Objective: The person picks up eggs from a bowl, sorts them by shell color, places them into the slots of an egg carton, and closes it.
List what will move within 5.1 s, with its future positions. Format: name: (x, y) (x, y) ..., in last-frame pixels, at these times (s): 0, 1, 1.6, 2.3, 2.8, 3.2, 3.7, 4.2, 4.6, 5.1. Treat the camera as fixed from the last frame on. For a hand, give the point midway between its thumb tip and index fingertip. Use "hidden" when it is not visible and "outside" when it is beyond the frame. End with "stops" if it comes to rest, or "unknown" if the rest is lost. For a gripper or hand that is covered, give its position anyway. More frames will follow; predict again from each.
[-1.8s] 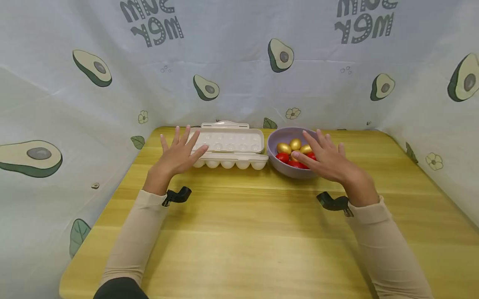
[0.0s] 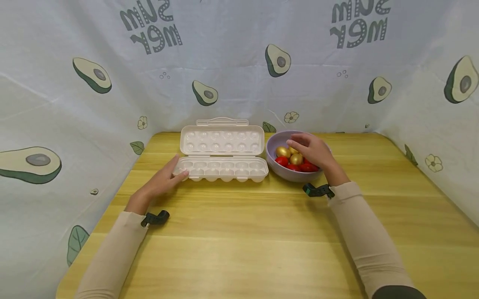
gold egg: (283, 152) (283, 152) (283, 152) (282, 152) (281, 148) (284, 144) (286, 138) (291, 134) (279, 137) (270, 139)
right hand: (299, 140) (292, 143) (291, 148) (290, 152) (290, 149) (292, 143) (294, 137) (299, 133) (287, 135) (277, 140)

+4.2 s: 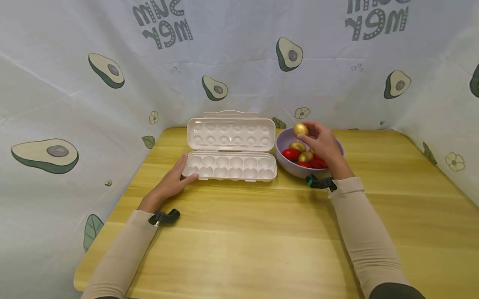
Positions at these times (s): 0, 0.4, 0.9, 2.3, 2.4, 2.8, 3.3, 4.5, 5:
gold egg: (301, 130) (289, 134) (279, 136) (267, 155) (267, 156) (266, 159) stops
right hand: (310, 129) (297, 131) (286, 136) (275, 157) (275, 159) (275, 161) (276, 162) (275, 154) (288, 141)

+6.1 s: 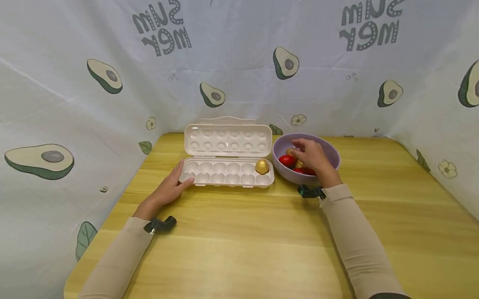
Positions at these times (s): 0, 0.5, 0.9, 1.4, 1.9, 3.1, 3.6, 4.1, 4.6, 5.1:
gold egg: (291, 153) (291, 153) (291, 153) (288, 155) (288, 156) (289, 149) (290, 144) (293, 140) (285, 138) (271, 142)
right hand: (301, 147) (302, 146) (300, 149) (297, 153) (296, 154) (299, 147) (301, 142) (302, 137) (295, 135) (281, 140)

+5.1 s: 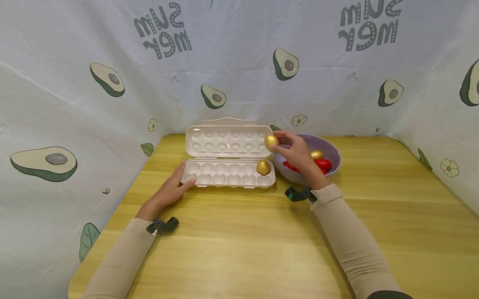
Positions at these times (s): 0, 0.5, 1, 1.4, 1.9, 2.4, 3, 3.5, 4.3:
gold egg: (271, 142) (262, 146) (253, 153) (250, 158) (249, 162) (248, 167) stops
right hand: (282, 140) (270, 146) (261, 154) (258, 159) (257, 163) (258, 165) (258, 165) (261, 156) (290, 141)

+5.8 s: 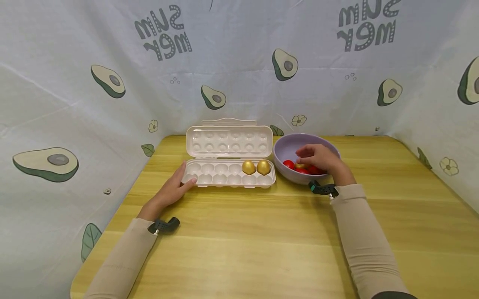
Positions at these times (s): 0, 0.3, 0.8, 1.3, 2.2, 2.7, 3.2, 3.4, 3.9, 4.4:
gold egg: (302, 164) (302, 164) (302, 164) (300, 163) (299, 158) (298, 153) (294, 150) (292, 147) (282, 140) (267, 141)
right hand: (307, 158) (305, 161) (304, 164) (305, 164) (306, 158) (305, 155) (300, 150) (299, 147) (288, 140) (274, 139)

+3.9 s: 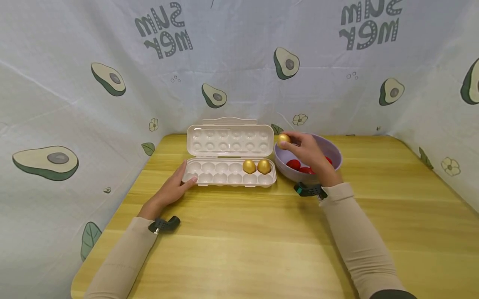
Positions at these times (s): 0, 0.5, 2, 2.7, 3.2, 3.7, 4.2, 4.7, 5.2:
gold egg: (283, 140) (268, 140) (240, 151) (236, 156) (234, 164) stops
right hand: (289, 139) (275, 138) (246, 148) (242, 156) (239, 164) (239, 166) (241, 164) (241, 163) (248, 152)

